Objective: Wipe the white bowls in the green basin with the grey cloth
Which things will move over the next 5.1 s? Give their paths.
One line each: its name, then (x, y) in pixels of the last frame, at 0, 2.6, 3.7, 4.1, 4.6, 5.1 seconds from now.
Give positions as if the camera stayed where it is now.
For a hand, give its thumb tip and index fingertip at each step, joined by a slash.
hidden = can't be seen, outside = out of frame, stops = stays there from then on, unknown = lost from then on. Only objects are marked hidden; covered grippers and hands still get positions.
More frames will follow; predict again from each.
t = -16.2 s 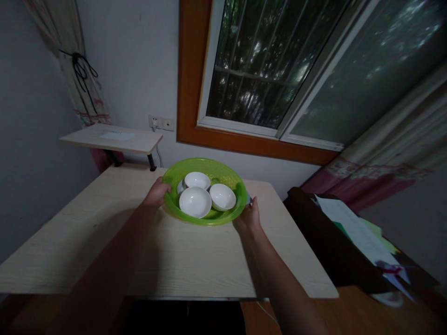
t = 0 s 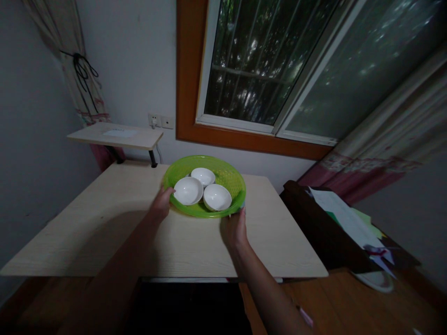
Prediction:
white bowl: (188, 192) (191, 181) (191, 187) stops
white bowl: (203, 177) (221, 179) (214, 172) stops
white plate: hidden (187, 194) (196, 200) stops
grey cloth: hidden hidden (243, 198) (243, 190) (242, 181) (245, 190)
left hand: (178, 187)/(176, 181) (193, 200)/(182, 190) (183, 193)/(171, 184) (176, 185)/(174, 173) (175, 185)/(176, 174) unknown
right hand: (244, 205)/(235, 195) (243, 196)/(232, 189) (246, 194)/(235, 187) (244, 184)/(234, 181) (248, 177)/(242, 175) (245, 183)/(246, 181)

